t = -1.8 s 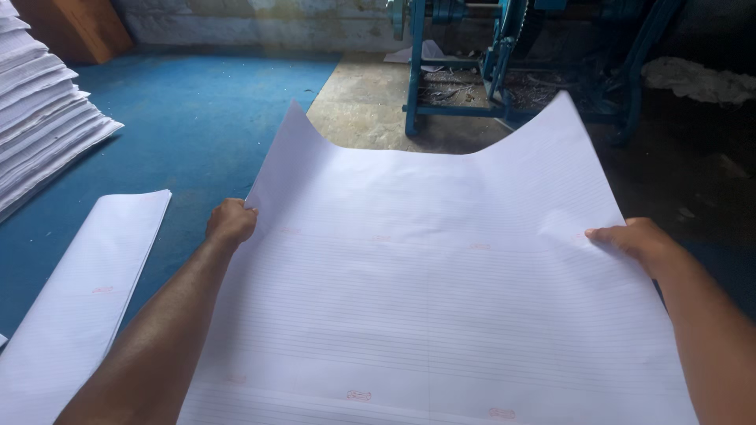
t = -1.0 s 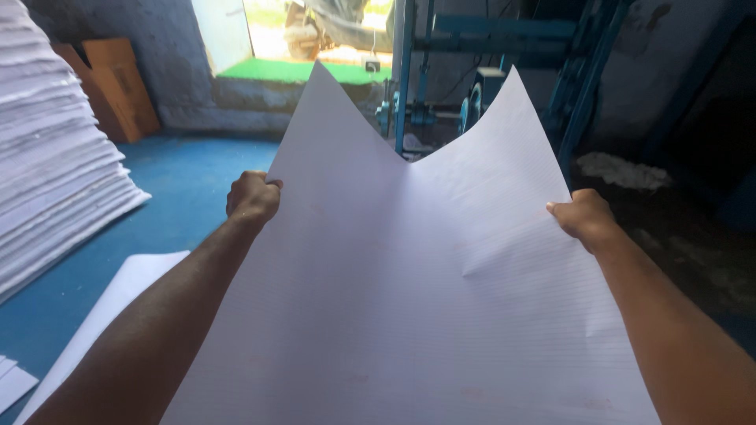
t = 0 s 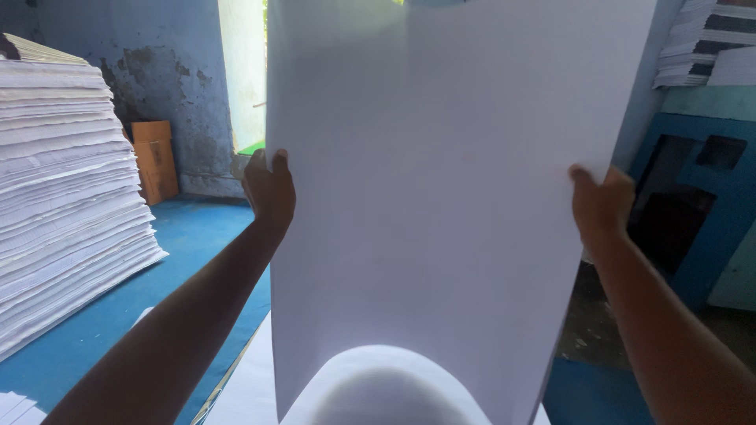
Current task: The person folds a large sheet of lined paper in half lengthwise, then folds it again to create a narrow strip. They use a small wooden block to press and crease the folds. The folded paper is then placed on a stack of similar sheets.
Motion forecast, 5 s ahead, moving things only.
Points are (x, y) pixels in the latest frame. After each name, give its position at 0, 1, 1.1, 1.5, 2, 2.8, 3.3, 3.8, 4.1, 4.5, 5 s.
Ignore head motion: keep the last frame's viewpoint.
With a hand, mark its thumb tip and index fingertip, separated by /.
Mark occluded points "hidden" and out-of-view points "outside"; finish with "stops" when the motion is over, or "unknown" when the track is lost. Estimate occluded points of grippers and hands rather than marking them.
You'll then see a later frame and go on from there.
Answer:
large white lined paper sheets: (431, 236) (425, 261) (423, 262) (405, 326) (403, 368) (405, 390) (406, 394) (406, 395) (404, 397) (396, 409) (437, 424)
left hand: (281, 150)/(279, 157) (283, 117)/(276, 121) (280, 122)/(273, 118) (283, 187)/(281, 184) (289, 248)/(293, 246) (288, 289)/(288, 287) (267, 320)/(264, 315) (254, 342)/(250, 331) (241, 362)/(236, 355) (221, 388)/(217, 385) (252, 396)/(249, 394)
right hand: (575, 168)/(577, 169) (569, 133)/(579, 138) (565, 141)/(578, 146) (515, 204)/(526, 202) (510, 264)/(518, 267) (526, 325)/(539, 328) (556, 370)/(569, 366) (562, 394)/(569, 389) outside outside (588, 402)/(600, 420)

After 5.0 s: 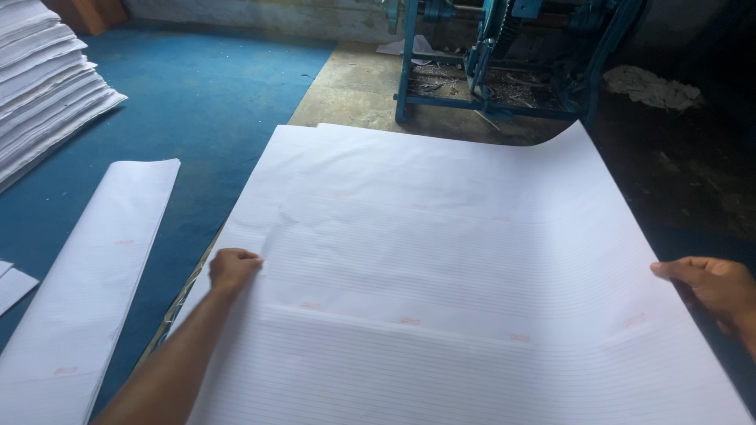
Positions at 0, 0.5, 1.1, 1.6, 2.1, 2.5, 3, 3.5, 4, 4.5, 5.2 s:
large white lined paper sheets: (472, 289) (451, 299) (451, 290) (421, 288) (418, 288) (409, 285) (410, 285) (401, 284) stops
left hand: (260, 263)/(257, 261) (303, 272)/(299, 272) (302, 273)/(306, 261) (345, 272)/(327, 273) (339, 270)/(324, 267) (330, 271)/(327, 269) (316, 271)/(306, 265) (303, 267)/(298, 264) (299, 268)/(297, 270) stops
right hand: (653, 269)/(663, 286) (534, 243)/(540, 251) (385, 277)/(393, 284) (332, 280)/(337, 292) (312, 297)/(320, 300) (277, 365)/(300, 371) (391, 306)/(386, 293) (457, 295)/(486, 262) (455, 297)/(483, 262) (471, 275)/(484, 258) (466, 284)/(483, 261)

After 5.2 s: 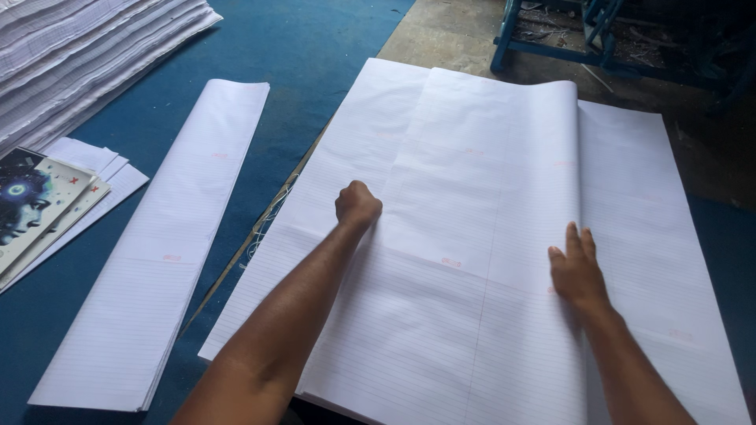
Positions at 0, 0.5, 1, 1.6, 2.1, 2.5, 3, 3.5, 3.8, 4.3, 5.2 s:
small dark wooden block: hidden hidden hidden outside outside outside outside outside outside outside (575, 172)
left hand: (375, 205)/(368, 203) (374, 204)/(365, 199) (374, 209)/(370, 209) (437, 214)/(403, 208) (460, 206)/(438, 162) (458, 205)/(448, 162) stops
right hand: (553, 248)/(575, 226) (545, 249)/(572, 223) (546, 249)/(573, 224) (544, 240)/(561, 209) (551, 203)/(553, 186) (551, 202)/(556, 186) (650, 245)/(649, 238) (742, 369)/(754, 365) (745, 412)/outside outside (567, 190)/(564, 170)

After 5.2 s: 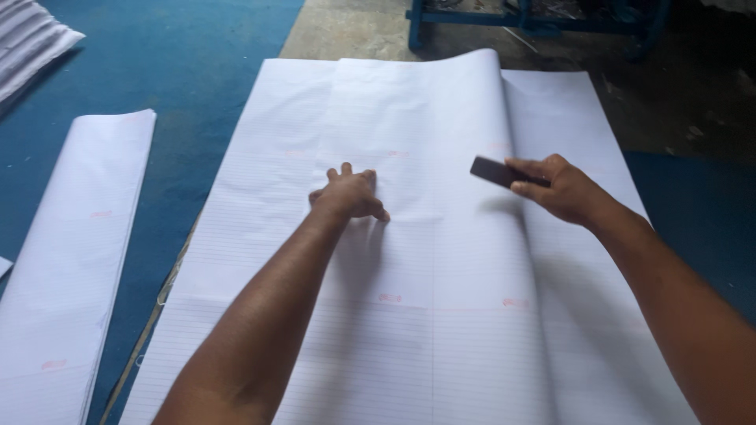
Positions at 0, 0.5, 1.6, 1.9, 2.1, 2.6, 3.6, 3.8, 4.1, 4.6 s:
large white lined paper sheets: (425, 260) (427, 252) (432, 222) (433, 215) (434, 213) (428, 210) (426, 241) (425, 240) stops
small dark wooden block: (515, 178) (513, 193) (505, 103) (503, 88) (503, 80) (505, 75) (511, 151) (516, 175) (524, 215) (530, 260)
right hand: (512, 187)/(505, 162) (512, 207)/(505, 185) (513, 116)/(515, 97) (513, 101)/(519, 82) (511, 93)/(521, 74) (512, 86)/(525, 72) (517, 162)/(511, 145) (519, 185)/(512, 169) (527, 223)/(518, 206) (531, 268)/(519, 247)

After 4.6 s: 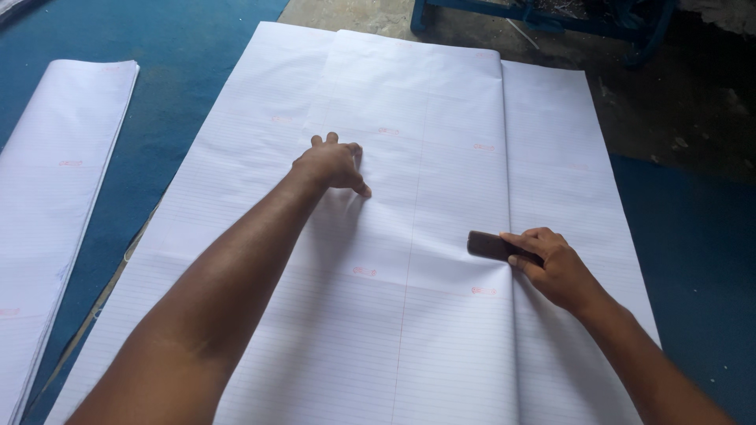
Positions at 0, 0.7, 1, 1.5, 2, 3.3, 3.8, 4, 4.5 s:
large white lined paper sheets: (404, 230) (395, 246) (393, 251) (395, 248) (391, 257) (394, 257) (388, 255) (389, 255) (394, 250)
small dark wooden block: (509, 249) (514, 259) (512, 261) (516, 264) (522, 334) outside outside (615, 397) (635, 350)
left hand: (369, 199)/(358, 154) (299, 271)/(302, 226) (303, 301)/(259, 263) (276, 275)/(247, 270) (274, 279)/(243, 268) (276, 281)/(247, 271) (272, 279)/(242, 270) (273, 278)/(246, 271) (273, 271)/(247, 267)
right hand: (510, 261)/(501, 240) (513, 266)/(504, 245) (512, 264)/(503, 243) (514, 268)/(507, 246) (520, 333)/(509, 306) outside outside (598, 379)/(602, 358) (620, 320)/(640, 302)

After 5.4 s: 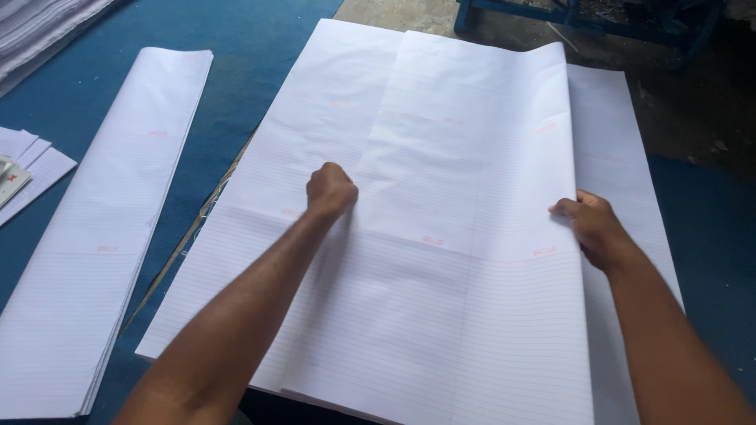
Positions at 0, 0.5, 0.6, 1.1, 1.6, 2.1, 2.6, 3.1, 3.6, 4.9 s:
large white lined paper sheets: (467, 218) (445, 218) (440, 218) (431, 222) (413, 223) (409, 219) stops
left hand: (346, 189)/(349, 192) (358, 196)/(358, 198) (371, 195)/(359, 202) (377, 200)/(357, 197) (359, 198)/(352, 199) (353, 195)/(353, 198) (352, 195)/(354, 193) (362, 192)/(357, 194) (359, 193)/(355, 193) (353, 194)/(351, 191)
right hand: (553, 206)/(549, 204) (469, 174)/(488, 176) (468, 176)/(475, 173) (457, 206)/(500, 176) (414, 206)/(462, 166) (409, 192)/(448, 161) (438, 184)/(462, 162) (435, 187)/(459, 163) (432, 188)/(455, 165) (429, 190)/(452, 166)

